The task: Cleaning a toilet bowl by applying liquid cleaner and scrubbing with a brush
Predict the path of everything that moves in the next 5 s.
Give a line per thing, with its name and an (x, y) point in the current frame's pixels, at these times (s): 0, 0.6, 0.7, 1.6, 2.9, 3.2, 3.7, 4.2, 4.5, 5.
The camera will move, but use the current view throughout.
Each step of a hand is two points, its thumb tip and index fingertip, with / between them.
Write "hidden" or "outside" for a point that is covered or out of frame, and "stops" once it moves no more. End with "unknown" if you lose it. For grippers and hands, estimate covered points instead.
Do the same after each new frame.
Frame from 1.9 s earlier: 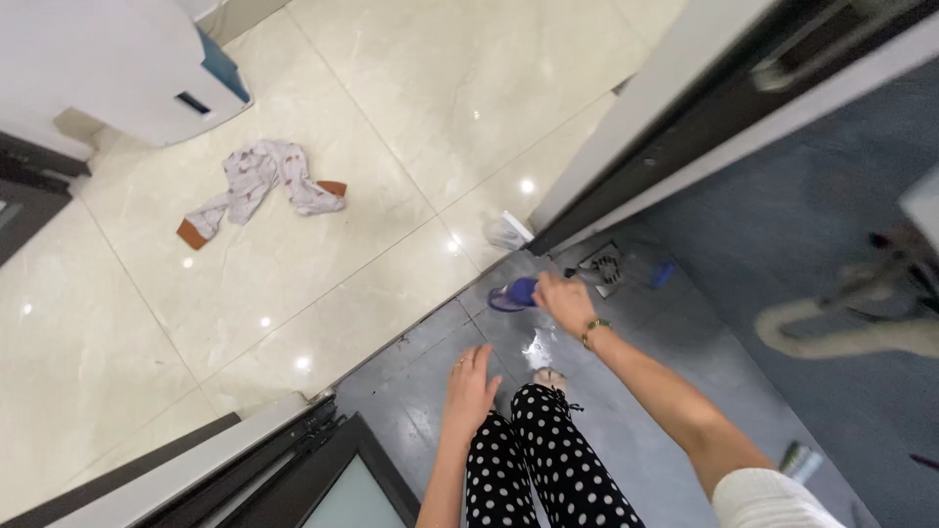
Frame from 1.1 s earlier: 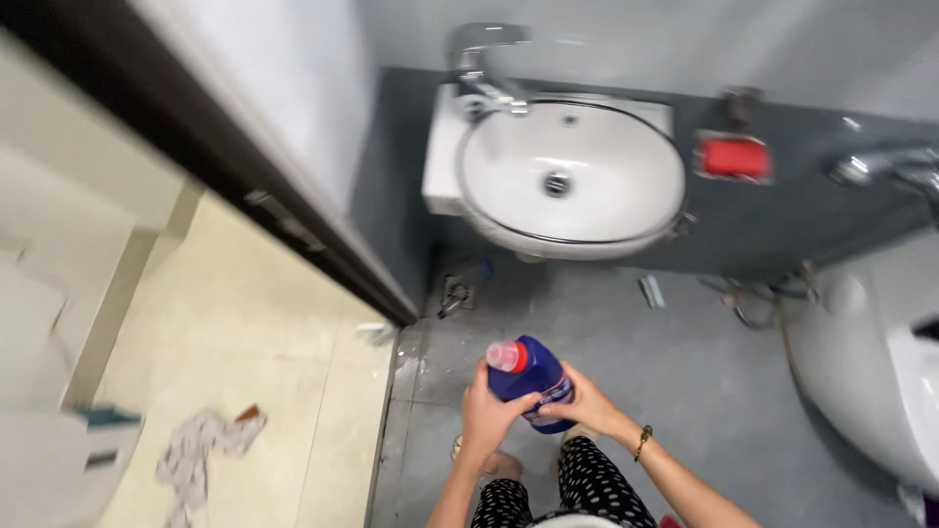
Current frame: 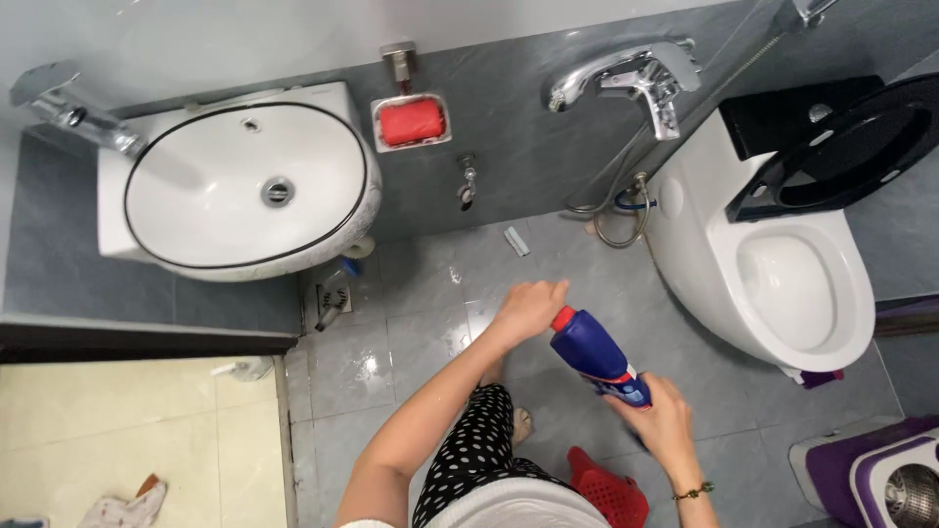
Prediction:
blue toilet cleaner bottle: (600, 358) (681, 321) (695, 319) outside (938, 206) (933, 250) outside outside outside outside
clear bottle cap: hidden (652, 231) (672, 228) (748, 222) (736, 205) (739, 200) hidden hidden hidden (835, 226)
black toilet lid: (829, 135) (829, 135) (829, 135) (829, 135) (829, 135) (829, 135) (829, 135) (866, 135) (890, 190) outside
black toilet seat: (848, 155) (848, 155) (848, 155) (848, 155) (848, 155) (848, 155) (848, 155) (843, 161) (839, 226) hidden
left hand: (562, 286)/(548, 309) (675, 212)/(641, 239) (693, 210)/(659, 236) (754, 202)/(741, 230) (738, 188)/(728, 215) (742, 184)/(735, 210) (843, 116)/(805, 136) (888, 93)/(842, 112) (871, 194)/(861, 198) (849, 216)/(833, 227)
right hand: (607, 399)/(637, 400) (662, 334)/(693, 333) (671, 327)/(700, 328) outside outside/(925, 206) outside/(920, 252) outside outside outside outside

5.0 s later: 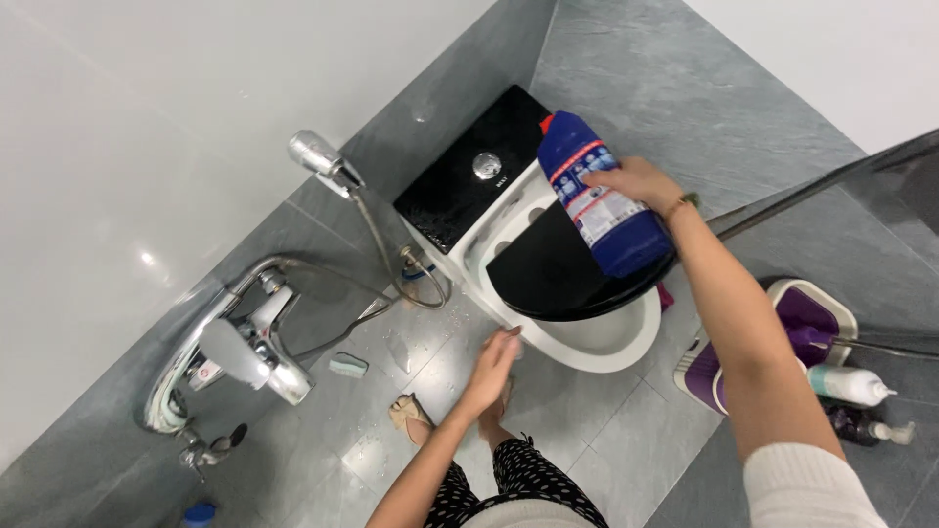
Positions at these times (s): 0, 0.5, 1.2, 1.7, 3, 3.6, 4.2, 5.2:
blue toilet cleaner bottle: (602, 197) (583, 251) (606, 270) (615, 272) (583, 299) (575, 336) (596, 430) outside
clear bottle cap: (516, 349) hidden hidden (457, 305) hidden (489, 268) (529, 360) (778, 462)
left hand: (517, 341)/(521, 338) (401, 398)/(419, 399) (415, 376)/(422, 380) (444, 289)/(458, 292) (467, 247)/(471, 287) (483, 255)/(486, 268) (553, 338)/(534, 361) (820, 456)/(758, 462)
right hand: (575, 184)/(596, 187) (560, 241)/(566, 237) (573, 265)/(594, 252) (612, 281)/(619, 264) (586, 320)/(602, 291) (574, 366)/(585, 333) (595, 461)/(627, 443) outside

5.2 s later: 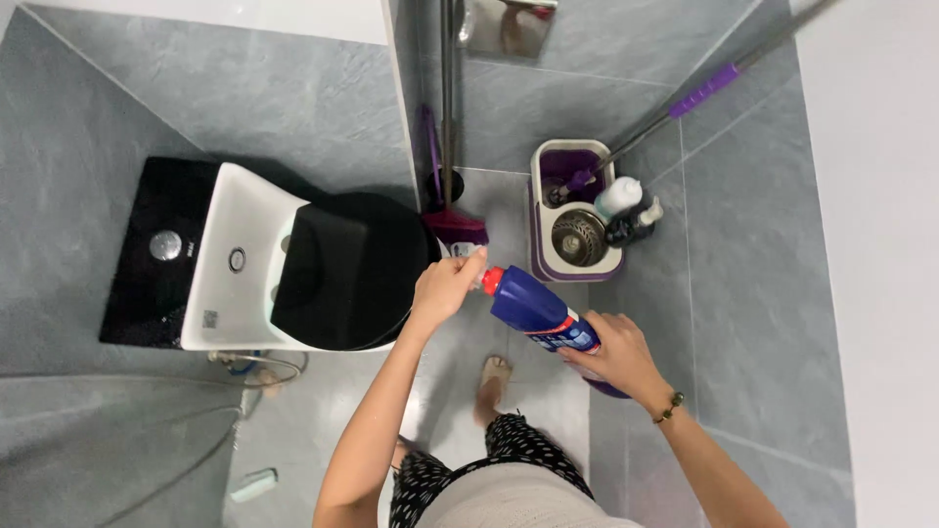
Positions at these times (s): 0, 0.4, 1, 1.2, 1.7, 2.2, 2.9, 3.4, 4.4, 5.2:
blue toilet cleaner bottle: (558, 329) (557, 285) (560, 308) (569, 311) (518, 289) (470, 272) (407, 221) (370, 230) (372, 261) (391, 229)
clear bottle cap: (478, 279) (438, 263) hidden hidden hidden hidden hidden hidden hidden hidden
black toilet lid: (354, 271) (354, 271) (354, 271) (354, 271) (323, 258) (266, 208) (184, 217) stops
black toilet seat: hidden hidden (423, 265) (423, 265) (385, 238) (274, 203) (248, 226) stops
left hand: (490, 252)/(476, 289) (441, 241)/(444, 261) (444, 333)/(434, 306) (443, 328)/(442, 295) (396, 308)/(391, 286) (262, 283)/(238, 259) (227, 249)/(205, 257) (344, 384)/(336, 400) (384, 463)/(384, 473) (343, 425)/(350, 415)
right hand: (556, 355)/(578, 326) (566, 309)/(579, 282) (561, 322)/(577, 313) (567, 326)/(583, 316) (514, 304)/(535, 288) (460, 286)/(478, 267) (396, 231)/(413, 213) (360, 240)/(366, 218) (371, 272)/(367, 252) (392, 243)/(393, 220)

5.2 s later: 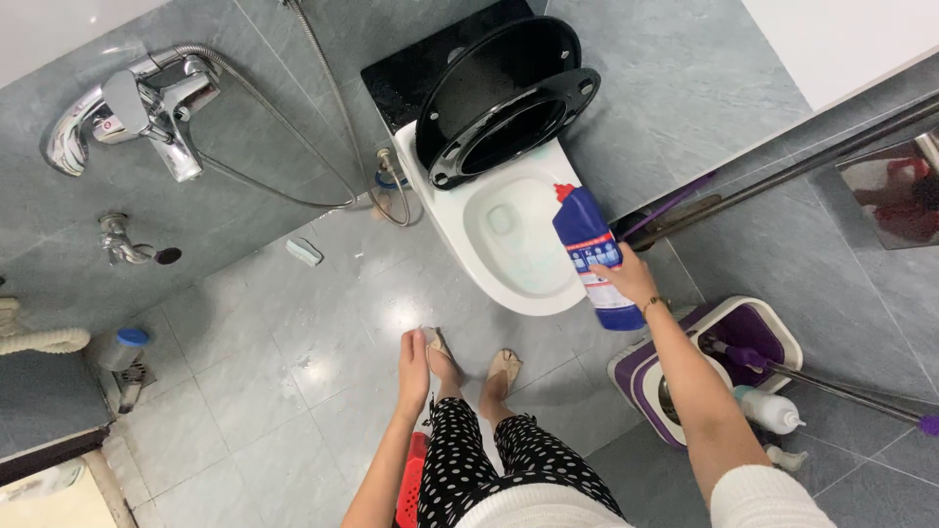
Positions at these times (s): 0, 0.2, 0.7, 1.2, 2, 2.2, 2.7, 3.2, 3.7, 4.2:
blue toilet cleaner bottle: (599, 260) (607, 260) (590, 327) (598, 312) (595, 326) (587, 332) (583, 363) (609, 401) (688, 441) (746, 417)
clear bottle cap: hidden (457, 311) (501, 270) (510, 273) (532, 270) (531, 279) (609, 349) (669, 402) (717, 445) (791, 431)
left hand: (419, 330)/(424, 327) (448, 299)/(445, 297) (484, 249)/(505, 281) (507, 248)/(508, 287) (524, 247)/(528, 255) (542, 258)/(535, 288) (576, 282)/(547, 315) (654, 360)/(628, 365) (779, 485)/(765, 436) (703, 425)/(687, 410)
right hand: (588, 269)/(606, 255) (596, 277)/(616, 257) (593, 354)/(607, 322) (609, 339)/(623, 310) (600, 357)/(617, 326) (599, 367)/(622, 337) (607, 402)/(631, 384) (632, 438)/(661, 423) (704, 474)/(744, 473) (763, 429)/(795, 449)

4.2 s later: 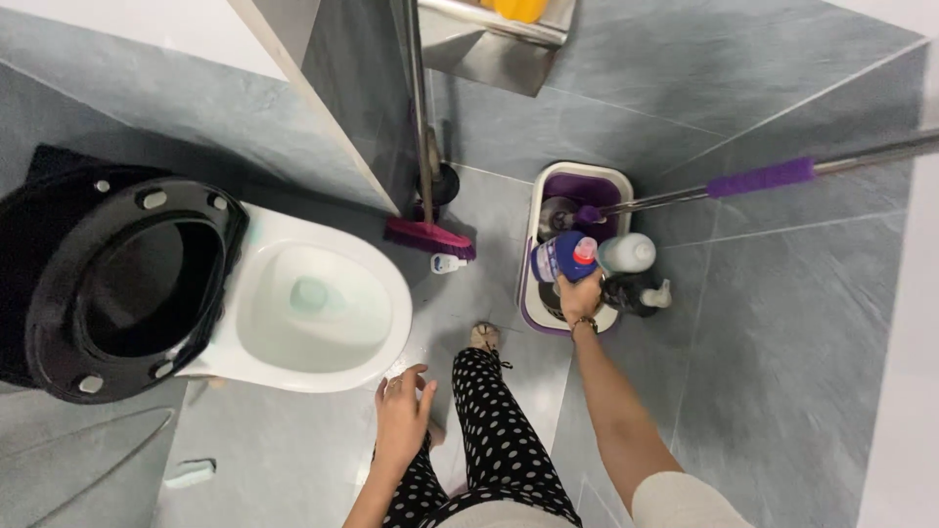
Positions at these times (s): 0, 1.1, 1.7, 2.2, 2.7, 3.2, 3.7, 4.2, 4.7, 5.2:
blue toilet cleaner bottle: (563, 258) (566, 249) (516, 280) stops
clear bottle cap: (585, 249) (586, 241) hidden hidden (518, 298) stops
pink broom with metal handle: (420, 117) (420, 117) (420, 117) (412, 75) (417, 70) (411, 76) (417, 101) (493, 271) (462, 333) (433, 393)
left hand: (433, 384)/(426, 372) (454, 377)/(446, 365) (373, 392)/(366, 380) (305, 468)/(299, 462) (313, 487)/(306, 484) (332, 501)/(328, 499) (343, 493)/(340, 489) (284, 505)/(289, 492) (302, 517)/(308, 502) (258, 446)/(297, 443)
right hand: (561, 273)/(598, 262) (557, 272)/(600, 255) (448, 208)/(452, 180) (360, 69)/(371, 77) (368, 76)/(373, 90) (366, 78)/(364, 101) (354, 157)/(368, 154) (468, 318)/(478, 346) unknown

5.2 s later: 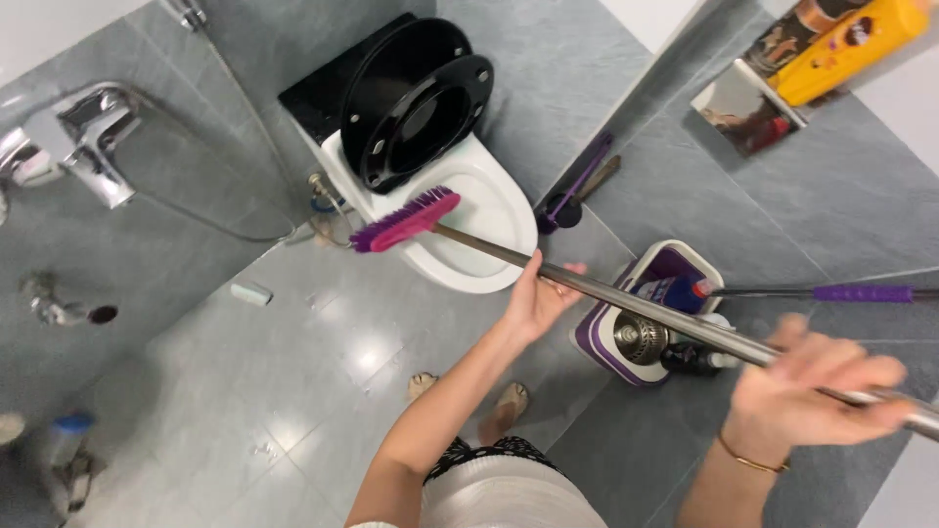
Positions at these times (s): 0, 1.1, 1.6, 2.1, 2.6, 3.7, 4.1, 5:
pink broom with metal handle: (646, 309) (664, 316) (654, 310) (648, 302) (639, 296) (634, 309) (646, 321) (644, 317)
left hand: (540, 254)/(565, 269) (566, 258)/(572, 262) (572, 265)/(580, 270) (598, 266)/(606, 271) (596, 259)/(602, 266) (578, 267)/(587, 275) (568, 275)/(579, 278) (571, 264)/(581, 271)
right hand: (908, 411)/(835, 393) (847, 373)/(813, 389) (857, 370)/(829, 391) (876, 406)/(830, 413) (832, 417)/(797, 419) (808, 416)/(789, 423) (845, 392)/(820, 402) (795, 399)/(774, 411)

